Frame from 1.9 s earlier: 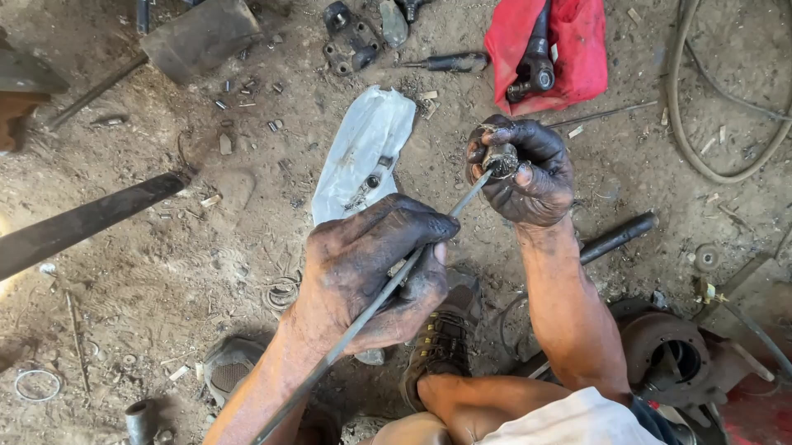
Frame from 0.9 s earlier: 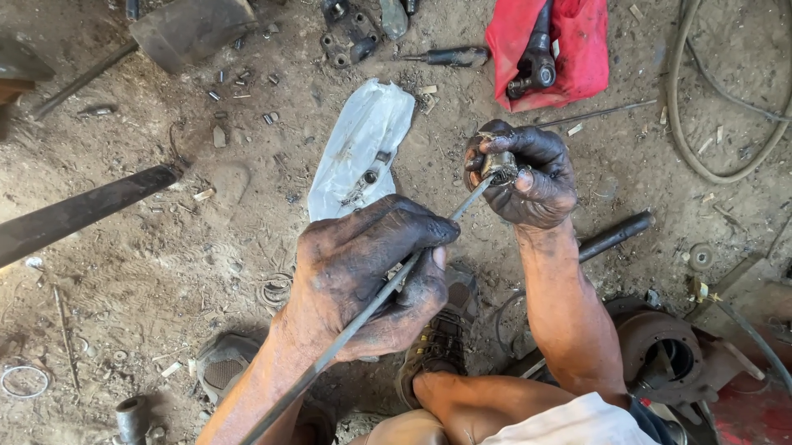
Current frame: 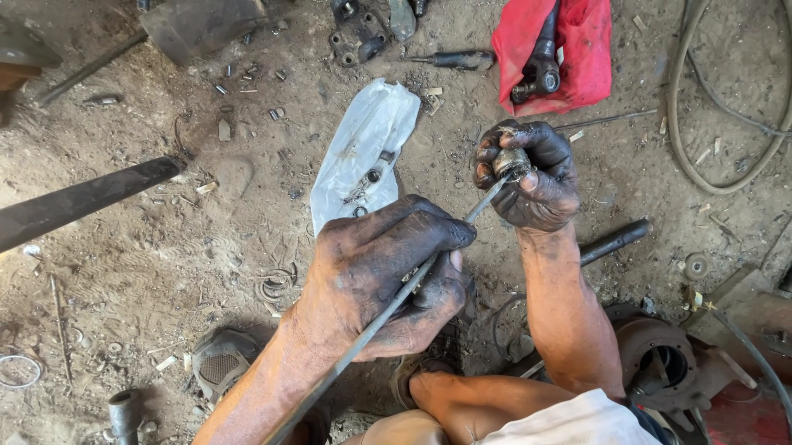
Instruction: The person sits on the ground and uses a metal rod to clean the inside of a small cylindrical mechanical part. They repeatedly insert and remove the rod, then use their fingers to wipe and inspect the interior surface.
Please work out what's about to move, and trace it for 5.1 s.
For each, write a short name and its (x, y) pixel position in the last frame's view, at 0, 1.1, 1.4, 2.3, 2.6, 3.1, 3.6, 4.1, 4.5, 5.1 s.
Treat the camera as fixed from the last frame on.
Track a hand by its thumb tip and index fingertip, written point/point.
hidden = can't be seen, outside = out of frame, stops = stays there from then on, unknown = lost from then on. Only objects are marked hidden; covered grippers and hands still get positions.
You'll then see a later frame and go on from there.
small cylindrical metal bearing cup: (511, 164) (504, 159) (499, 161) (505, 160) (487, 157) (479, 144) (480, 138) (484, 139) (475, 145) (466, 148)
long thin metal rod: (394, 305) (383, 281) (376, 286) (322, 305) (533, 225) (530, 95) (566, 120) (556, 159) (538, 188) (500, 204)
left hand: (447, 254)/(470, 241) (422, 248)/(446, 239) (422, 241)/(444, 230) (393, 232)/(401, 248) (453, 202)/(472, 163) (459, 165)/(474, 156) (462, 166)/(464, 172) (460, 165)/(459, 169) (431, 167)/(442, 169) (426, 191)/(438, 178)
right hand: (523, 182)/(511, 145) (515, 181)/(509, 139) (510, 183)/(503, 141) (517, 180)/(508, 138) (500, 174)/(488, 135) (489, 157)/(478, 124) (490, 149)/(478, 121) (494, 150)/(482, 125) (491, 151)/(466, 119) (476, 159)/(463, 137)

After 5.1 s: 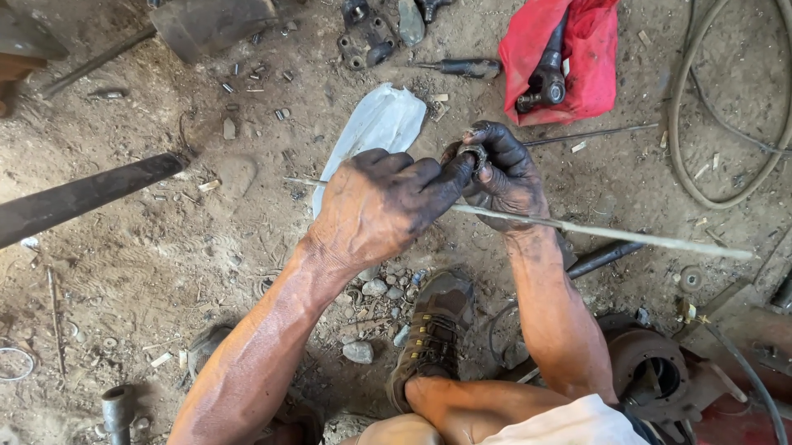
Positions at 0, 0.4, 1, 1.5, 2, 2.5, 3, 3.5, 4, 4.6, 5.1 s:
small cylindrical metal bearing cup: (473, 157) (480, 155) (472, 160) (467, 152) (459, 159) (507, 150) (519, 153) (488, 166) (452, 182) (450, 185) (448, 189)
long thin metal rod: (507, 216) (484, 227) (504, 218) (341, 132) (335, 151) stops
left hand: (433, 199)/(445, 186) (415, 203)/(429, 201) (425, 196)/(442, 189) (336, 191)/(340, 193) (351, 188)/(356, 192) (357, 200)/(367, 185) (355, 193)/(359, 193) (367, 194)/(371, 187) (427, 184)/(425, 177) (420, 200)/(430, 190) (417, 203)/(434, 196)
right hand: (482, 169)/(470, 145) (487, 165)/(481, 132) (479, 174)/(480, 142) (468, 166)/(475, 136) (464, 175)/(470, 144) (509, 167)/(515, 136) (520, 170)/(528, 138) (496, 178)/(497, 150) (463, 192)/(456, 166) (465, 190)/(451, 171) (463, 188)/(444, 175)

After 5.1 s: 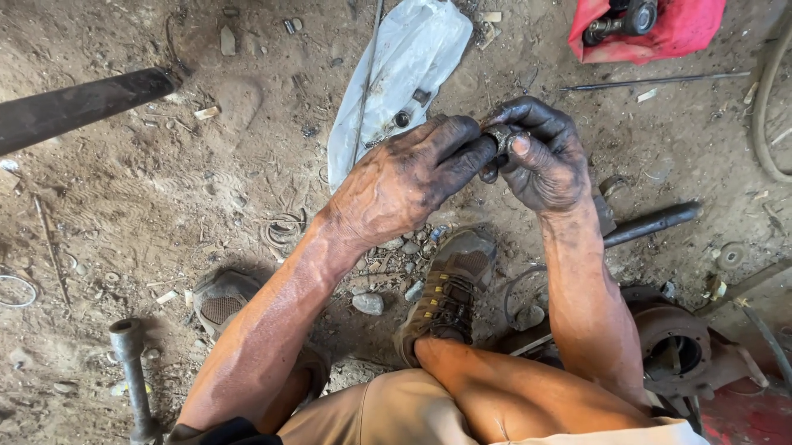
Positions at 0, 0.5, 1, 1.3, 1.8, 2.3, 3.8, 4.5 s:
small cylindrical metal bearing cup: (499, 140) (499, 144) (494, 146) (489, 148) (486, 157) (498, 159) (468, 107) (479, 120)
left hand: (463, 157)/(487, 150) (464, 176)/(490, 151) (467, 154)/(473, 124) (470, 153)/(474, 114) (479, 166)/(464, 130) (472, 172)/(457, 148) (423, 140)/(462, 118) (382, 135)/(382, 150)
right hand: (519, 140)/(494, 122) (518, 147)/(500, 123) (513, 157)/(501, 125) (504, 157)/(489, 126) (504, 169)/(487, 138) (520, 165)/(493, 136) (484, 109)/(462, 92) (496, 125)/(474, 103)

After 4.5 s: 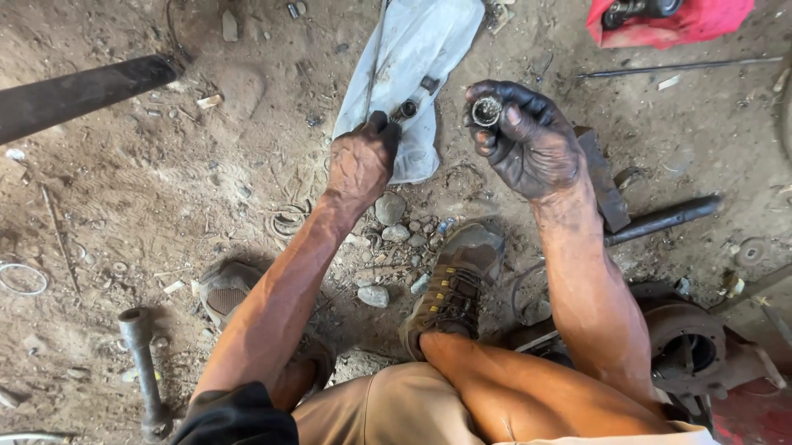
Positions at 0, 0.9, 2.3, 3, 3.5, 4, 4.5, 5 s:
small cylindrical metal bearing cup: (486, 111) (479, 122) (490, 136) (497, 130) (522, 126) (517, 123) (503, 125) (497, 126)
long thin metal rod: (374, 68) (374, 68) (374, 68) (366, 88) (378, 108) (393, 104) (216, 127) (219, 158)
left hand: (387, 127)/(387, 143) (455, 135)/(458, 119) (447, 155)/(465, 128) (360, 135)/(346, 138) (364, 179)/(358, 119) (322, 146)/(324, 140) (331, 138)/(319, 119) (394, 144)/(403, 133)
right hand: (504, 116)/(481, 93) (493, 128)/(480, 107) (510, 128)/(482, 122) (515, 122)/(497, 109) (544, 118)/(513, 107) (539, 116)/(514, 105) (526, 117)/(502, 111) (517, 124)/(495, 111)

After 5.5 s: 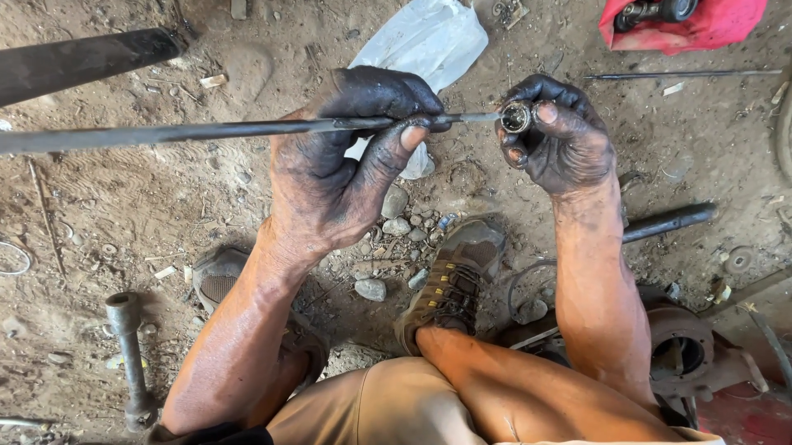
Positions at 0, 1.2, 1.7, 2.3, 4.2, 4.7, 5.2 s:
small cylindrical metal bearing cup: (516, 116) (527, 118) (520, 126) (512, 126) hidden (474, 155) (471, 161)
long thin metal rod: (278, 127) (288, 162) (348, 52) (385, 56) (381, 87) stops
left hand: (420, 127)/(425, 115) (437, 149)/(442, 130) (386, 101)/(374, 97) (382, 120)/(374, 107) (425, 137)/(428, 148) (406, 183)/(429, 170) (453, 170)/(454, 173)
right hand: (539, 113)/(515, 102) (550, 109)/(527, 114) (543, 113)/(511, 107) (532, 110)/(512, 119) (467, 135)/(471, 150) (472, 132)/(484, 152) (464, 146)/(472, 164)

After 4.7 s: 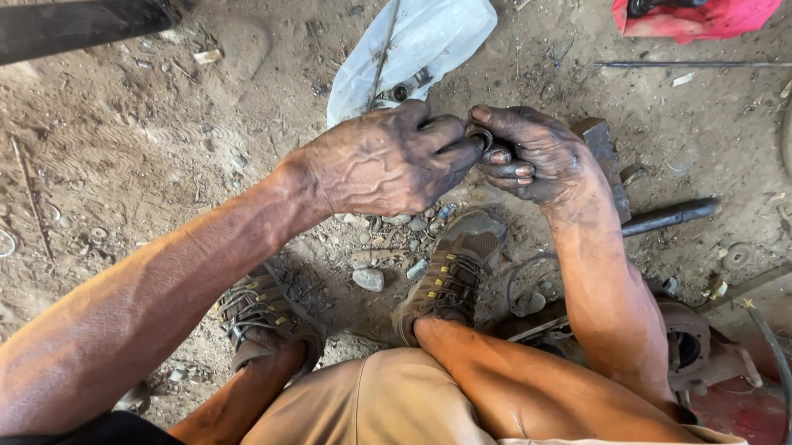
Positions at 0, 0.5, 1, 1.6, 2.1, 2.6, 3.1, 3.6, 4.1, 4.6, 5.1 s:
small cylindrical metal bearing cup: (479, 138) (476, 145) (472, 151) (486, 140) (482, 135) (478, 136) (473, 134) (474, 119) (485, 91) (492, 98) (491, 89)
left hand: (410, 164)/(434, 150) (458, 152)/(459, 156) (439, 163)/(444, 162) (420, 172)/(453, 156) (426, 169)/(460, 148) (444, 154)/(477, 141) (448, 159)/(463, 146) (436, 156)/(461, 132) (375, 119)/(416, 108) (392, 114)/(391, 110) (384, 102)/(390, 105)
right hand: (478, 114)/(489, 136) (469, 129)/(477, 148) (470, 132)/(478, 152) (487, 118)/(497, 139) (483, 111)/(485, 138) (478, 113)/(480, 140) (469, 114)/(480, 135) (480, 97)/(472, 114) (496, 67)/(487, 97) (509, 77)/(486, 92) (513, 73)/(488, 66)

